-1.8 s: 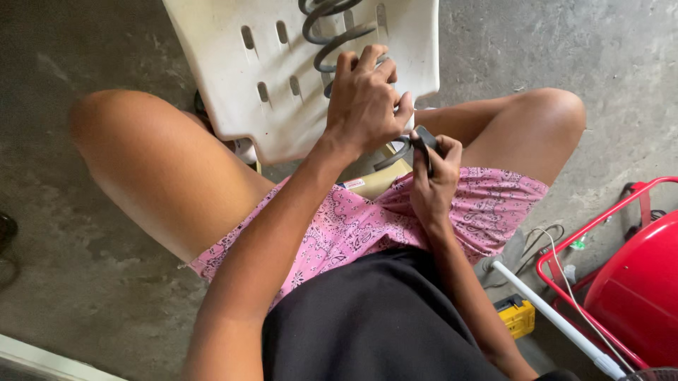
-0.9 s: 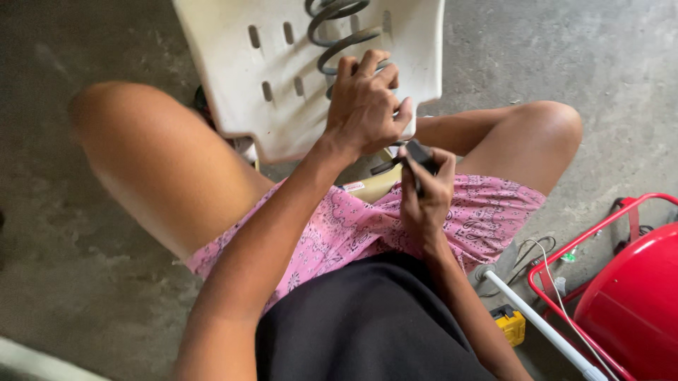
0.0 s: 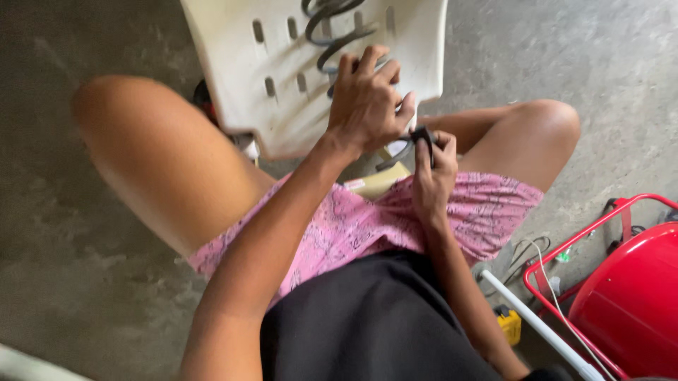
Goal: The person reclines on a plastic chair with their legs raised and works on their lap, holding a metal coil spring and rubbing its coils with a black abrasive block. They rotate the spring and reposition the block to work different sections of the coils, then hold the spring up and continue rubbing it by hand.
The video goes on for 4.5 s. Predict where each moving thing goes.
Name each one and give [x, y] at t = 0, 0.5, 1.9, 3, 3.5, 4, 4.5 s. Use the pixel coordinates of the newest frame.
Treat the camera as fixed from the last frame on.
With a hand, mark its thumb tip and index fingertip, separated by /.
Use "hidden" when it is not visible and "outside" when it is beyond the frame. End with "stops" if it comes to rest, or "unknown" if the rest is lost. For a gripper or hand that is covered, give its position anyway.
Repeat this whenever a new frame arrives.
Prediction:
left hand: [413, 99]/[391, 107] [415, 99]/[390, 108] [422, 98]/[391, 108] [421, 93]/[392, 107] [428, 87]/[396, 101] stops
right hand: [417, 144]/[413, 138] [413, 148]/[408, 136] [414, 155]/[410, 147] [412, 154]/[408, 144] [416, 147]/[419, 151] [419, 140]/[426, 150] [419, 146]/[417, 144]

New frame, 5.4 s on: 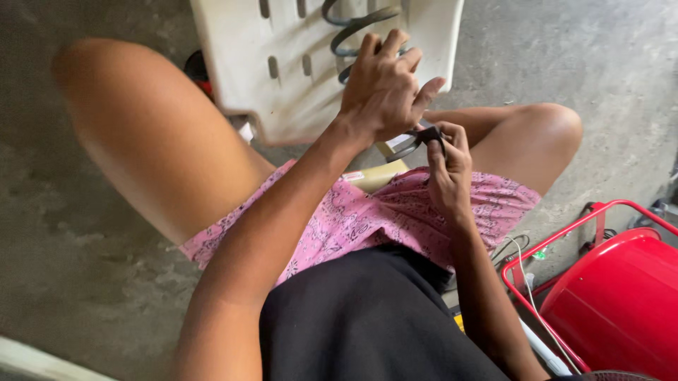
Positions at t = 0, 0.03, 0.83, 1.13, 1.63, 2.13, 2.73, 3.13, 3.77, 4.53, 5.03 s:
black sandpaper piece: [430, 137] [430, 135] [423, 138] [424, 138] [422, 140] [411, 153] [420, 135] [394, 154] [410, 144] stops
right hand: [430, 142]/[418, 134] [432, 141]/[418, 135] [429, 154]/[425, 134] [429, 155]/[425, 136] [429, 157]/[422, 136] [425, 159]/[417, 140] [423, 151]/[417, 135] [408, 159]/[396, 147] [417, 146]/[406, 135] [423, 144]/[418, 119] [420, 150]/[411, 134]

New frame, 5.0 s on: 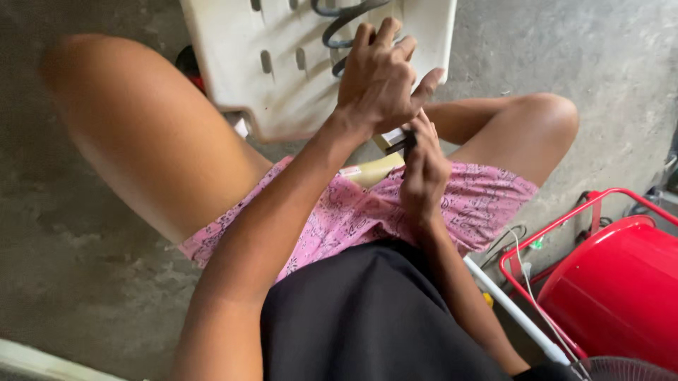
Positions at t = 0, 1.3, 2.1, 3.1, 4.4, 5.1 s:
black sandpaper piece: [409, 140] [392, 147] [410, 128] [405, 135] [406, 130] [392, 135]
left hand: [441, 73]/[400, 80] [432, 79]/[392, 89] [436, 73]/[395, 76] [437, 73]/[395, 78] [427, 77]/[394, 87] [424, 76]/[388, 88]
right hand: [417, 143]/[407, 127] [416, 135]/[405, 115] [416, 140]/[394, 143] [412, 145]/[405, 124] [408, 147]/[414, 119] [414, 131]/[392, 123]

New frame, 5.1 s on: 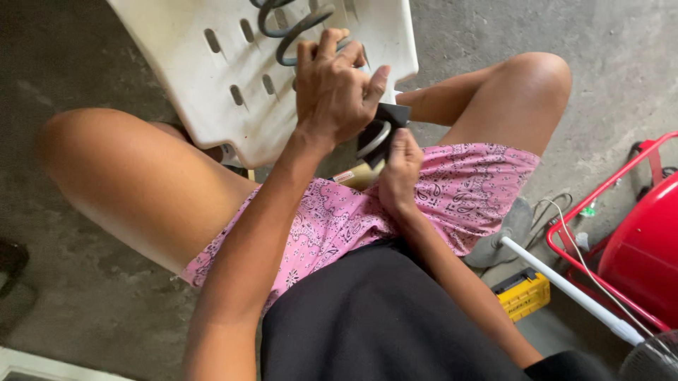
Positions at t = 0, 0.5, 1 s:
black sandpaper piece: [382, 132] [391, 145] [367, 141]
left hand: [392, 71]/[363, 89] [391, 71]/[366, 85] [376, 74]/[347, 94]
right hand: [403, 125]/[381, 121] [406, 131]/[398, 126] [402, 128]/[387, 124]

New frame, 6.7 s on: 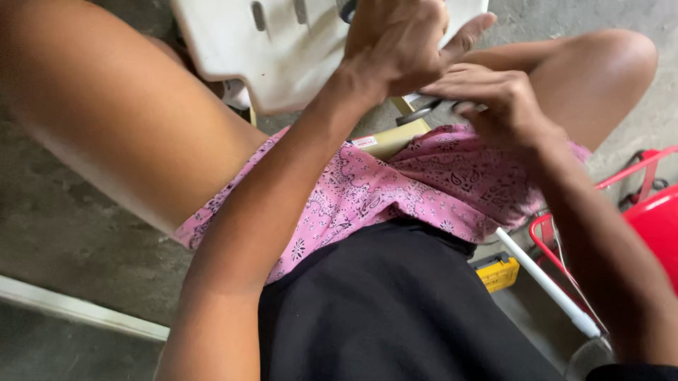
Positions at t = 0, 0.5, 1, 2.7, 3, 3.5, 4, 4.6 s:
black sandpaper piece: [450, 101] [447, 91] hidden hidden hidden hidden [433, 96] [443, 99]
left hand: [486, 29]/[413, 50] [476, 29]/[413, 54] [489, 24]/[444, 33] unknown
right hand: [433, 109]/[420, 84] [441, 97]/[425, 88] [435, 102]/[415, 94] [429, 127]/[403, 116] [434, 125]/[403, 108] [434, 138]/[402, 120] [429, 113]/[409, 100] [433, 111]/[415, 100]

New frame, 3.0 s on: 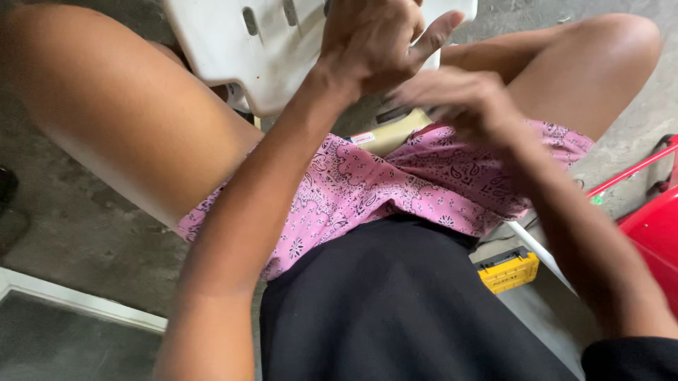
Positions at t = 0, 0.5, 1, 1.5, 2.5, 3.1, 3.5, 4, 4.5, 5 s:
metal coil spring: [353, 11] [350, 3] [352, 0] [351, 3] [355, 5] outside outside outside [369, 3] [376, 7]
black sandpaper piece: hidden hidden [429, 88] [439, 90] [428, 87] [464, 105] [443, 104] [471, 116] [457, 129] [448, 145]
left hand: [457, 21]/[395, 52] [456, 24]/[402, 48] [456, 18]/[406, 37] [452, 23]/[401, 47] [458, 25]/[404, 47] [446, 37]/[406, 45] [426, 69]/[389, 68] [442, 67]/[397, 73] [477, 62]/[419, 70] [483, 65]/[419, 75]
right hand: [432, 117]/[399, 102] [433, 131]/[399, 114] [426, 105]/[405, 93] [430, 103]/[410, 93] [430, 99]/[423, 82] [503, 82]/[462, 70] [477, 87]/[437, 73] [491, 100]/[459, 84] [459, 140]/[444, 123] [452, 164]/[432, 121]

